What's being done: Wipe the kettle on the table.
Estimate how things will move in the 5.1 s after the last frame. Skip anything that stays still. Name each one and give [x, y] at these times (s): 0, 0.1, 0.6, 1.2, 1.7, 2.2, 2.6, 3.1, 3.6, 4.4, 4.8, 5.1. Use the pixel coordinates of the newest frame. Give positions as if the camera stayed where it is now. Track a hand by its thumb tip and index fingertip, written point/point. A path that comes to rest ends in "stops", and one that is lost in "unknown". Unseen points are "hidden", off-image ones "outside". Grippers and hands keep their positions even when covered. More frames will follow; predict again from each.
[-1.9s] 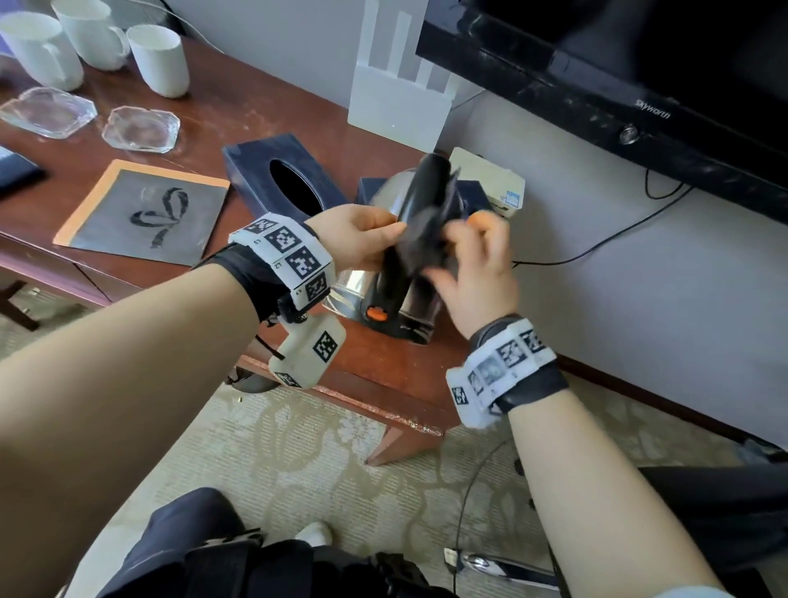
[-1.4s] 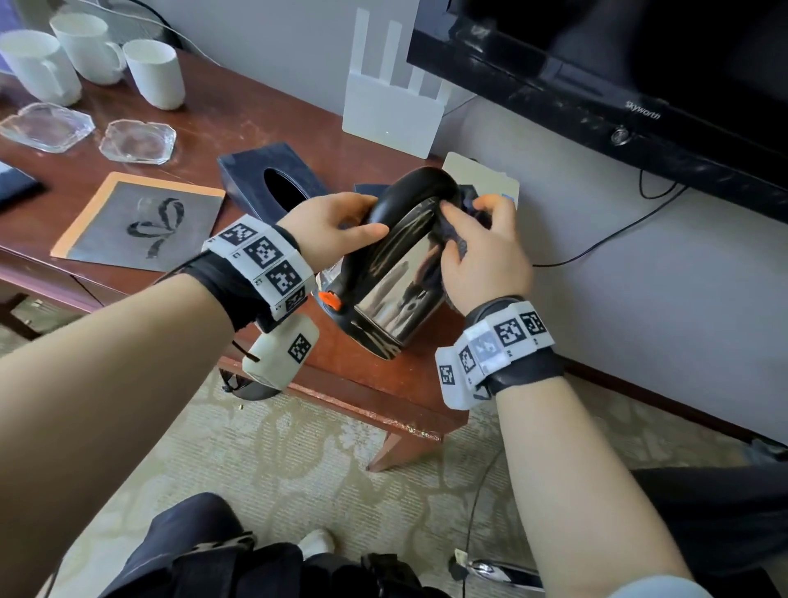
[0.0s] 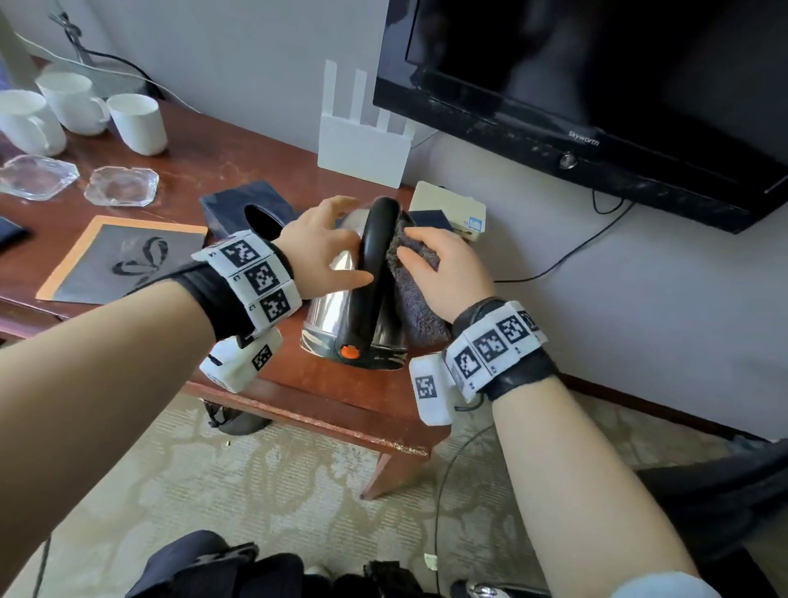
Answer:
stainless steel kettle with black handle: [359, 290] [361, 288] [347, 289] [302, 282] [306, 284] [307, 285] [299, 289] [307, 292] [294, 286] [296, 303] [294, 323] [302, 323]
dark gray rag: [419, 296] [425, 295] [467, 308] [361, 313] [354, 299] [351, 275] [336, 250] [378, 316] [324, 218] [389, 287] [394, 320] [419, 301]
left hand: [377, 278]/[351, 271] [368, 279]/[353, 285] [357, 222]/[381, 189] [307, 246]/[337, 201] [312, 243]/[338, 199] [315, 236]/[336, 197] [308, 233]/[328, 198] [297, 232]/[325, 200] [289, 227]/[306, 195] [276, 274]/[309, 235] [253, 306]/[289, 259] [258, 294]/[277, 257]
right hand: [403, 247]/[401, 227] [396, 249]/[400, 231] [468, 260]/[468, 245] [370, 268]/[373, 263] [357, 278]/[349, 253] [308, 302]/[296, 276] [321, 264]/[304, 252] [382, 276]/[370, 258] [327, 251]/[322, 239] [361, 241]/[345, 237] [360, 278]/[345, 279] [432, 254]/[419, 247]

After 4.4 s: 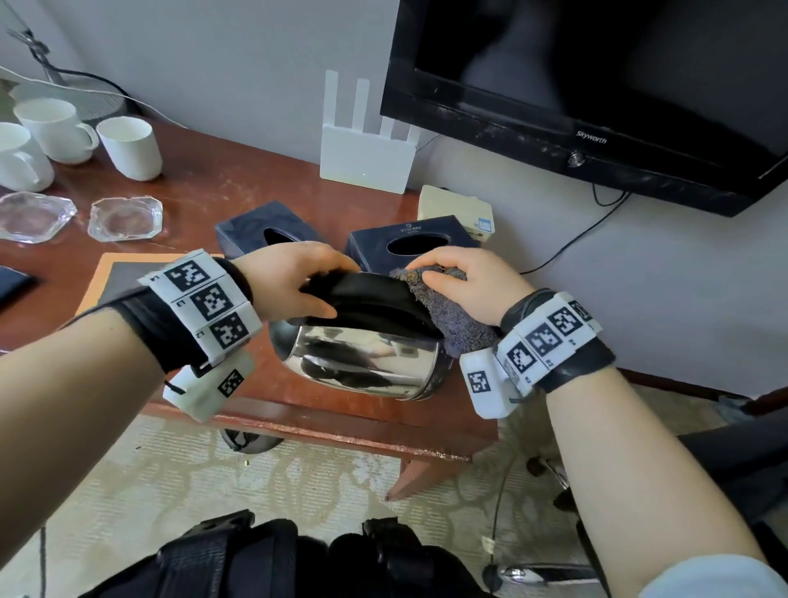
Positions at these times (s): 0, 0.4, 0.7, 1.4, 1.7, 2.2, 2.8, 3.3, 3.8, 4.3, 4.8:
stainless steel kettle with black handle: [362, 339] [363, 360] [365, 357] [372, 378] [370, 377] [367, 368] [372, 369] [374, 349] stops
dark gray rag: [453, 314] [457, 345] [473, 321] [459, 369] [444, 337] [439, 337] [469, 341] [437, 340] [439, 335] [435, 323] [427, 308]
left hand: [341, 312]/[365, 268] [320, 346]/[352, 296] [320, 333]/[333, 292] [384, 358]/[378, 325] [379, 351]/[382, 327] [375, 339]/[387, 316] [376, 305]/[379, 285] [391, 370]/[370, 296] [395, 372]/[374, 291] stops
right hand: [422, 271]/[402, 267] [420, 307]/[402, 308] [485, 274]/[468, 268] [433, 345]/[419, 338] [419, 309]/[400, 305] [421, 309]/[396, 311] [464, 312]/[448, 303] [428, 306]/[415, 302] [428, 300]/[415, 298] [428, 296]/[415, 294] [431, 322]/[415, 312]

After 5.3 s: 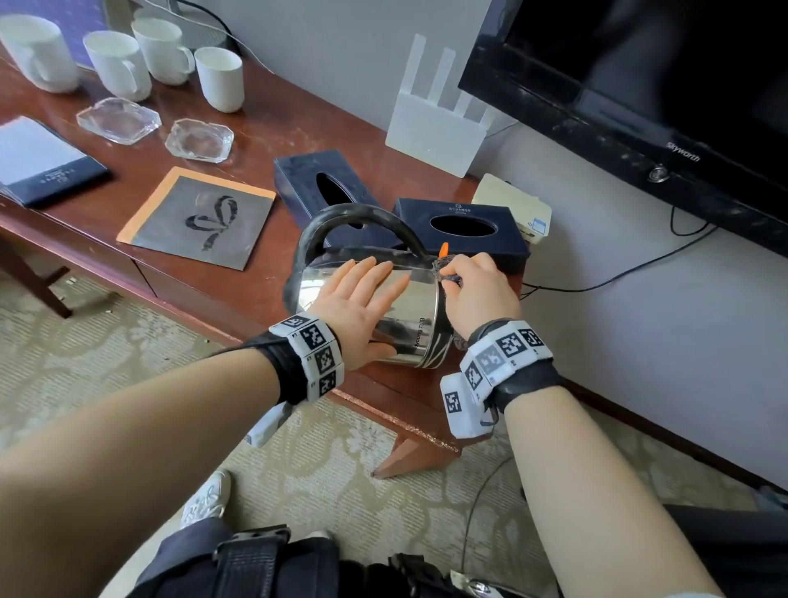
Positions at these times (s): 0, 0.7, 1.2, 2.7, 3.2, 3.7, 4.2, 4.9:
stainless steel kettle with black handle: [376, 305] [375, 313] [374, 300] [372, 294] [372, 293] [378, 294] [385, 289] [399, 306]
dark gray rag: [451, 281] [304, 230] [413, 231] [397, 246] [464, 270] [484, 289] [458, 334] [473, 396]
left hand: [398, 338]/[407, 264] [364, 351]/[394, 280] [373, 339]/[405, 264] [383, 335]/[396, 259] [386, 330]/[404, 254] [393, 341]/[409, 253] [393, 331]/[410, 247] [379, 327]/[338, 246]
right hand: [448, 275]/[442, 269] [312, 236]/[299, 244] [423, 243]/[412, 247] [382, 245]/[375, 243] [444, 226]/[425, 223] [485, 263]/[470, 250] [460, 360]/[450, 352] [472, 361]/[473, 355]

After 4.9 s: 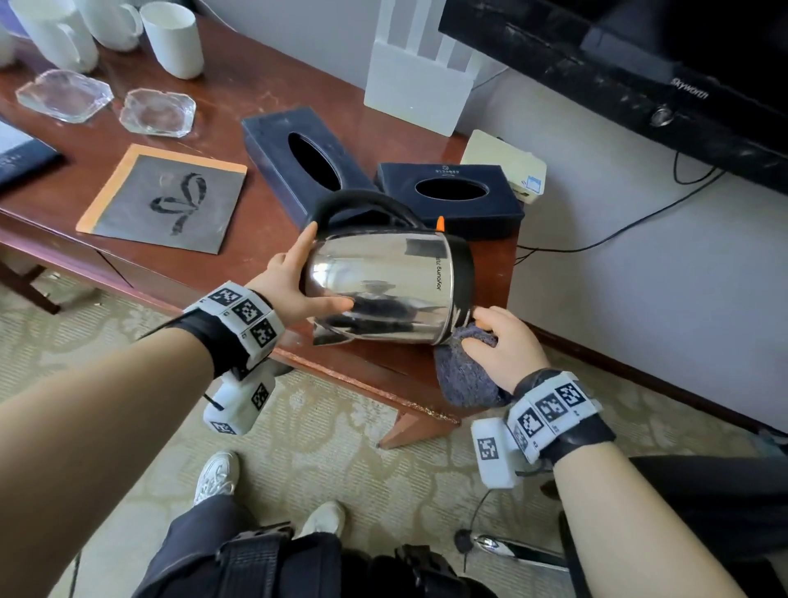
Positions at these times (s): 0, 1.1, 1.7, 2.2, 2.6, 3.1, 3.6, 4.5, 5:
stainless steel kettle with black handle: [382, 281] [419, 293] [419, 292] [418, 292] [406, 291] [409, 279] [423, 258] [433, 253] [432, 250]
dark gray rag: [465, 370] [497, 330] [488, 365] [483, 343] [474, 391] [479, 383] [506, 341] [544, 265] [501, 362]
left hand: [361, 306]/[313, 220] [420, 326]/[432, 239] [418, 325]/[430, 239] [417, 323]/[433, 238] [365, 341]/[330, 246] [378, 203]/[341, 198] [418, 231]/[403, 168] [432, 216]/[397, 164] [437, 207]/[382, 159]
right hand: [463, 334]/[464, 328] [497, 344]/[493, 334] [490, 377]/[482, 368] [479, 367]/[469, 356] [473, 365]/[477, 332] [492, 335]/[503, 295] [525, 297]/[526, 274] [551, 240]/[543, 230] [514, 338]/[515, 311]

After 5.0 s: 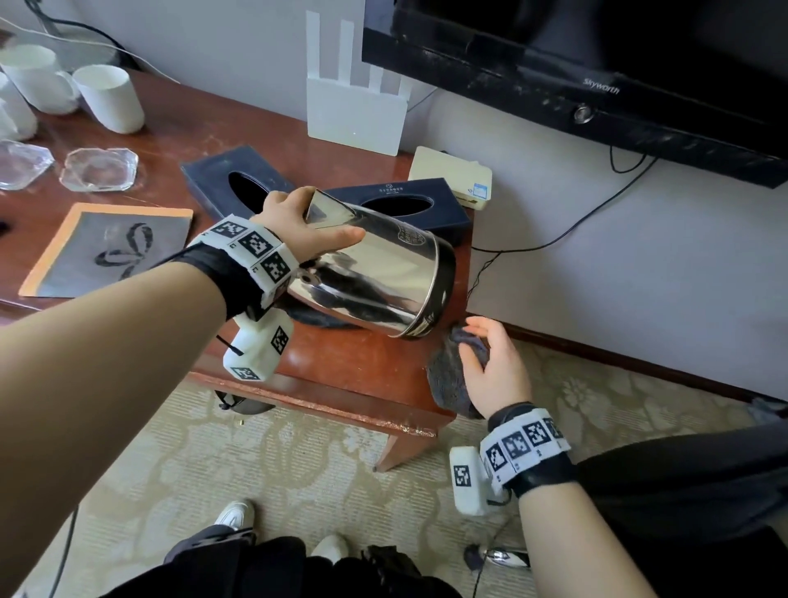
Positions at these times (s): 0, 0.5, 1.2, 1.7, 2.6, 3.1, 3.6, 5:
stainless steel kettle with black handle: [369, 269] [336, 315] [323, 320] [322, 315] [324, 309] [318, 311] [309, 300] [360, 293]
dark gray rag: [453, 370] [438, 377] [398, 261] [386, 291] [406, 298] [370, 264] [380, 254] [397, 229]
left hand: [362, 228]/[310, 189] [329, 250]/[276, 225] [342, 335]/[328, 245] [343, 319]/[330, 241] [349, 302]/[326, 235] [329, 306]/[312, 233] [270, 359]/[258, 345] [366, 226]/[344, 231]
right hand: [463, 344]/[460, 317] [428, 323]/[419, 298] [398, 245]/[407, 217] [389, 352]/[375, 338] [401, 351]/[391, 330] [376, 281]/[362, 254] [382, 250]/[380, 234] [387, 292]/[362, 273]

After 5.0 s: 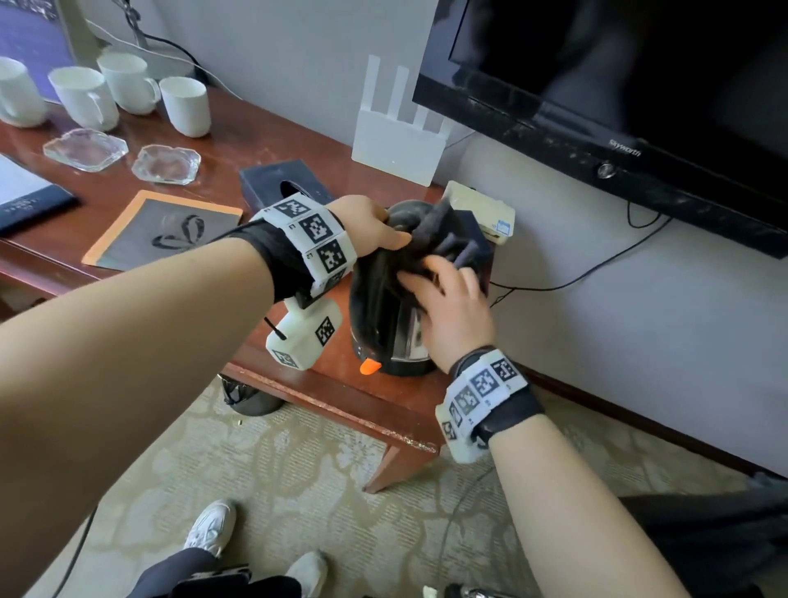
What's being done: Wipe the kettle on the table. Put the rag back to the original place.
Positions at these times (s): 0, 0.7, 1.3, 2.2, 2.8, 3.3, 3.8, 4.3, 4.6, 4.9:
stainless steel kettle with black handle: [400, 293] [393, 302] [377, 307] [356, 300] [358, 299] [341, 283] [341, 283] [341, 283] hidden hidden
dark gray rag: [437, 244] [451, 275] [489, 322] [391, 369] [410, 368] [457, 305] outside outside outside hidden
left hand: [412, 237]/[389, 241] [382, 267]/[387, 232] [321, 265]/[354, 228] [369, 234]/[354, 203] [367, 234]/[374, 202] [341, 229]/[340, 197] outside outside unknown
right hand: [422, 298]/[399, 279] [444, 289]/[451, 268] [503, 299]/[507, 282] [402, 339]/[401, 323] [414, 342]/[406, 326] [468, 296]/[457, 269] outside outside outside unknown

